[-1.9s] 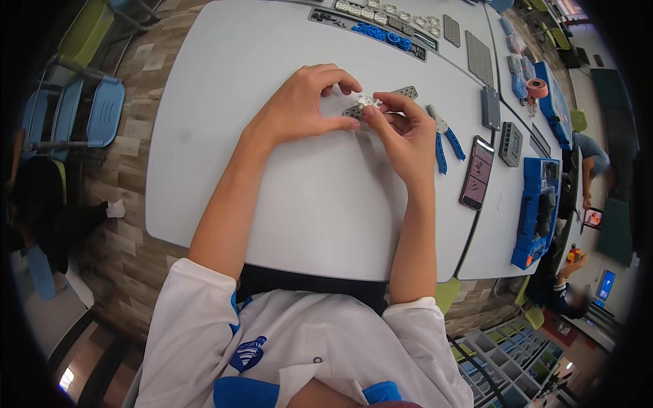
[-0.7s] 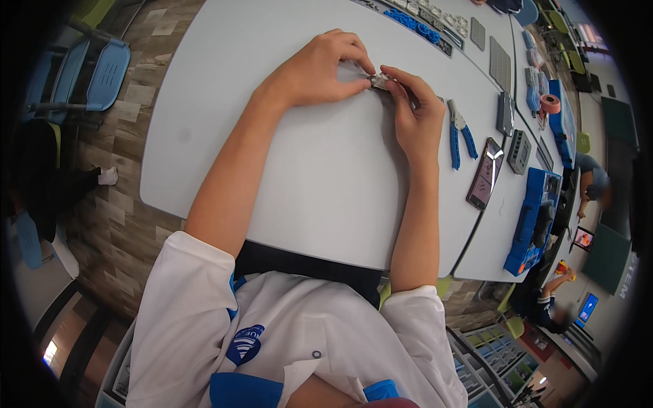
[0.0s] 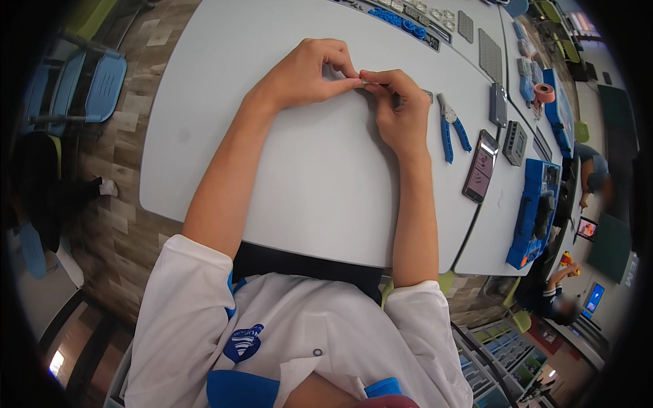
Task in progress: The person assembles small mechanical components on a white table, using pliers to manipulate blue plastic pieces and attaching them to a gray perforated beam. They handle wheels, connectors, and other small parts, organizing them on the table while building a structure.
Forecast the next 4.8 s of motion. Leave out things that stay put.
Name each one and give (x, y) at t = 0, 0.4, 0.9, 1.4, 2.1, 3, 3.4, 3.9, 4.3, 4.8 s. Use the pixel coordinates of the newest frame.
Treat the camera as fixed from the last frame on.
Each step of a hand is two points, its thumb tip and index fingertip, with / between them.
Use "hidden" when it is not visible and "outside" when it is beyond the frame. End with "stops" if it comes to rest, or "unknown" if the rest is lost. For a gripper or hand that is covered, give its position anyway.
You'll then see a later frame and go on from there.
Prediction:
gray perforated beam: (393, 90) (394, 90) (379, 101) (366, 102) (363, 105) (364, 102) (359, 103) (345, 102) stops
white plastic connector: (366, 83) (360, 82) (358, 65) (357, 62) (355, 62) (355, 58) (355, 58) (355, 51) stops
white plastic connector: (449, 15) (449, 15) hidden hidden (369, 64) (364, 55) (365, 60) (369, 50) stops
left hand: (354, 84)/(350, 83) (353, 90)/(348, 81) (353, 75)/(351, 60) (358, 76)/(361, 55) (353, 77)/(358, 52) (359, 71)/(360, 52) (358, 71)/(359, 48) (346, 65)/(357, 41) stops
right hand: (377, 87)/(367, 77) (372, 88)/(362, 77) outside outside (370, 62)/(375, 58) (372, 58)/(370, 51) (368, 68)/(365, 52) (370, 58)/(370, 45) (367, 60)/(369, 45) (367, 61)/(365, 47)

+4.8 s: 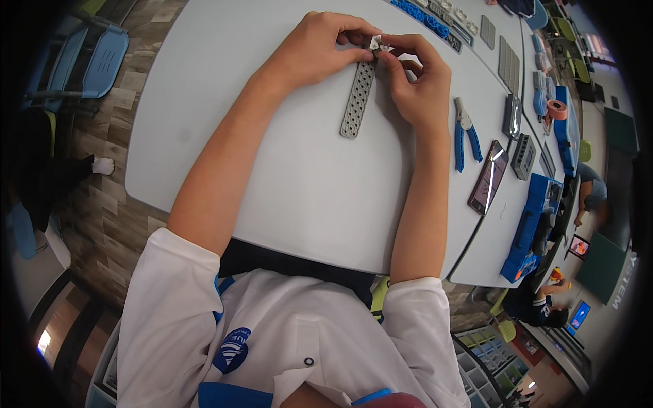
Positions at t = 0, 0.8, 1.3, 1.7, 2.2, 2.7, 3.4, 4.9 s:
gray perforated beam: (359, 94) (361, 92) (361, 92) (395, 86) (392, 78) (395, 79) (398, 83) (403, 92)
white plastic connector: (374, 43) (373, 43) (372, 43) (367, 47) (360, 50) (360, 51) (361, 58) (362, 83)
white plastic connector: (385, 46) (385, 49) (379, 43) (361, 45) hidden hidden hidden hidden
white plastic connector: (472, 28) (472, 28) (472, 28) (478, 32) (505, 28) (454, 98) (442, 100) (446, 99)
left hand: (365, 54)/(378, 34) (390, 34)/(384, 39) (377, 48)/(376, 39) (376, 57)/(367, 34) (353, 63)/(366, 47) (356, 68)/(369, 51) (358, 76)/(368, 58) (358, 99)/(355, 78)
right hand: (385, 53)/(386, 38) (382, 56)/(385, 39) (432, 44)/(437, 30) (469, 32)/(470, 24) (502, 30)/(505, 26) (462, 107)/(458, 90) (435, 106)/(447, 91) (442, 93)/(447, 91)

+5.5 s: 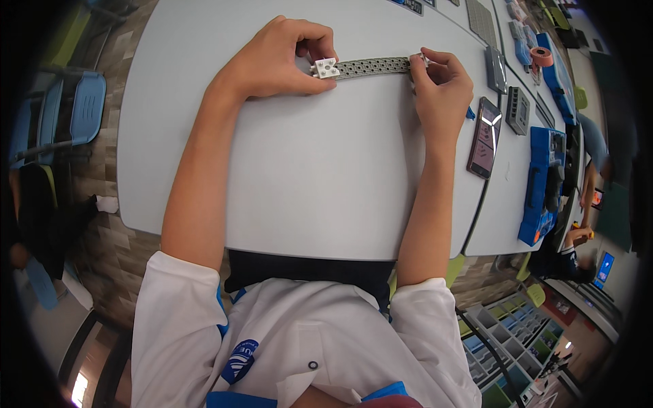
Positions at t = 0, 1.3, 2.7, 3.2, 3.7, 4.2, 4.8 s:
gray perforated beam: (369, 67) (370, 68) (358, 65) (363, 61) (362, 60) (356, 63) (356, 63)
white plastic connector: (421, 61) (424, 64) (403, 53) stops
left hand: (326, 83)/(314, 63) (328, 84)/(318, 66) (336, 56)/(339, 42) (335, 72)/(324, 67) (335, 72)/(323, 67) (328, 9)/(311, 29) outside
right hand: (416, 58)/(420, 54) (417, 60)/(423, 60) (408, 66)/(412, 57) (405, 63)/(408, 63) (404, 63)/(406, 64) (467, 62)/(466, 59) (452, 82)/(453, 77)

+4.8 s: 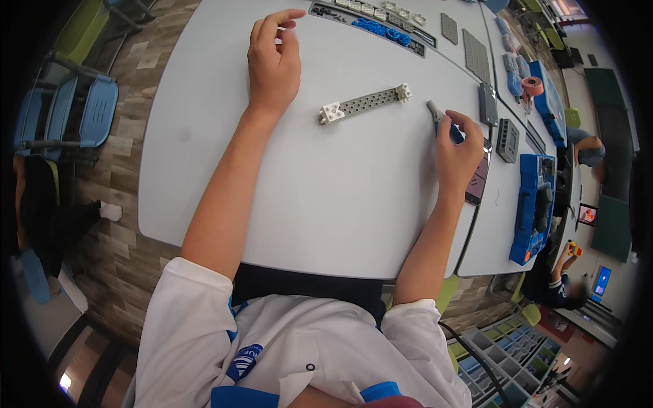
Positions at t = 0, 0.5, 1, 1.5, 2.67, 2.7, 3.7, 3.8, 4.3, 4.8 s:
gray perforated beam: (365, 103) (365, 103) (365, 103) (367, 101) (364, 106) (363, 106) (368, 98) (367, 96) (357, 88) (316, 56)
white plastic connector: (333, 111) (333, 111) (333, 111) hidden (338, 116) (338, 116) (342, 109) (341, 108) (348, 97) (302, 88)
white plastic connector: hidden hidden hidden hidden hidden hidden hidden hidden (335, 105) (293, 92)
white plastic connector: (403, 92) (403, 92) (403, 92) (403, 93) (406, 90) (407, 89) (404, 79) (403, 76) (368, 72) (326, 18)
left hand: (294, 19)/(306, 24) (297, 29)/(319, 52) (330, 60)/(330, 80) (351, 114)/(333, 103) (349, 88)/(324, 99) (350, 88)/(325, 98) (346, 91)/(328, 97) (354, 96)/(337, 89) (343, 51)/(354, 80) (310, 44)/(341, 41)
right hand: (447, 118)/(449, 114) (438, 114)/(439, 109) (381, 25)/(379, 17) (376, 23)/(377, 16) (338, 133)/(342, 128) (337, 132)/(342, 127) (336, 125)/(341, 122) (339, 126)/(341, 123) (364, 118)/(365, 112) (316, 94)/(316, 91)

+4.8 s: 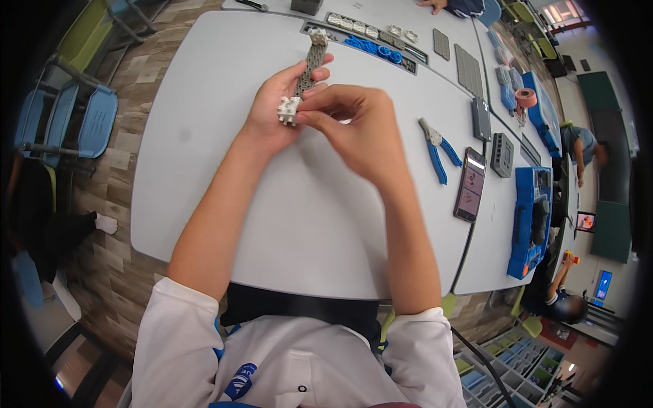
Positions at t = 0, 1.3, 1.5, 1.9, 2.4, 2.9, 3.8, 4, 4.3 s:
gray perforated beam: (307, 75) (297, 62) (300, 63) (302, 61) (305, 65) (308, 70) stops
white plastic connector: (293, 108) (295, 95) (300, 97) (299, 99) (302, 103) (300, 108) stops
white plastic connector: (318, 37) (296, 23) (298, 20) (304, 20) (311, 21) (317, 23) (305, 30) stops
small blue pin: hidden (297, 98) (301, 100) (301, 103) (304, 108) stops
small blue pin: hidden hidden (339, 69) (305, 98) (308, 100) stops
left hand: (302, 63)/(333, 60) (289, 50)/(317, 39) (292, 48)/(322, 37) (295, 47)/(326, 36) (298, 46)/(330, 42) (304, 47)/(338, 43) (301, 59)/(328, 50) stops
right hand: (307, 114)/(307, 111) (379, 26)/(381, 25) (348, 67)/(345, 67) (308, 99)/(310, 97) (310, 105)/(313, 98) (313, 109)/(315, 98) (463, 72)/(466, 68) (460, 73)/(462, 68) (456, 72)/(462, 71)

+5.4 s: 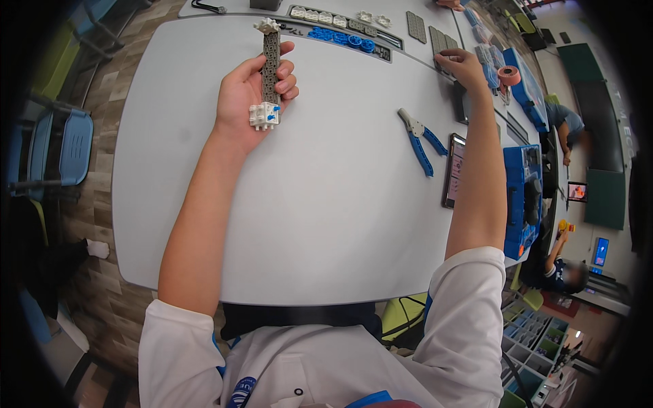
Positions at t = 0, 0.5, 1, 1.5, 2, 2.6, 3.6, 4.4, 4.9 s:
gray perforated beam: (270, 73) (271, 73) (271, 73) (270, 73) (280, 75) (292, 83) (298, 85) (302, 87) (304, 93)
white plastic connector: (270, 114) (271, 115) (270, 115) (270, 115) (277, 121) (293, 129) (295, 130) (295, 139) (300, 140)
white plastic connector: (257, 117) (258, 118) (257, 117) (256, 117) (264, 123) (284, 133) (287, 135) (288, 143) (291, 142)
white plastic connector: (267, 27) (268, 27) (268, 27) (268, 27) (279, 25) (288, 28) (297, 30) (304, 36) (310, 39)
small blue pin: (270, 117) (271, 118) (270, 118) (269, 118) (276, 125) (303, 132) hidden hidden hidden
second gray perforated beam: (437, 46) (439, 50) (439, 50) (438, 47) (442, 38) (308, 80) (313, 81) (314, 89) (319, 91)
right hand: (436, 58)/(442, 55) (460, 69)/(464, 70) (458, 68)/(465, 71) (433, 56)/(442, 57) (432, 43)/(443, 49) (304, 106)/(305, 96) (305, 113)/(307, 100) (301, 122)/(306, 112) (323, 108)/(326, 110)

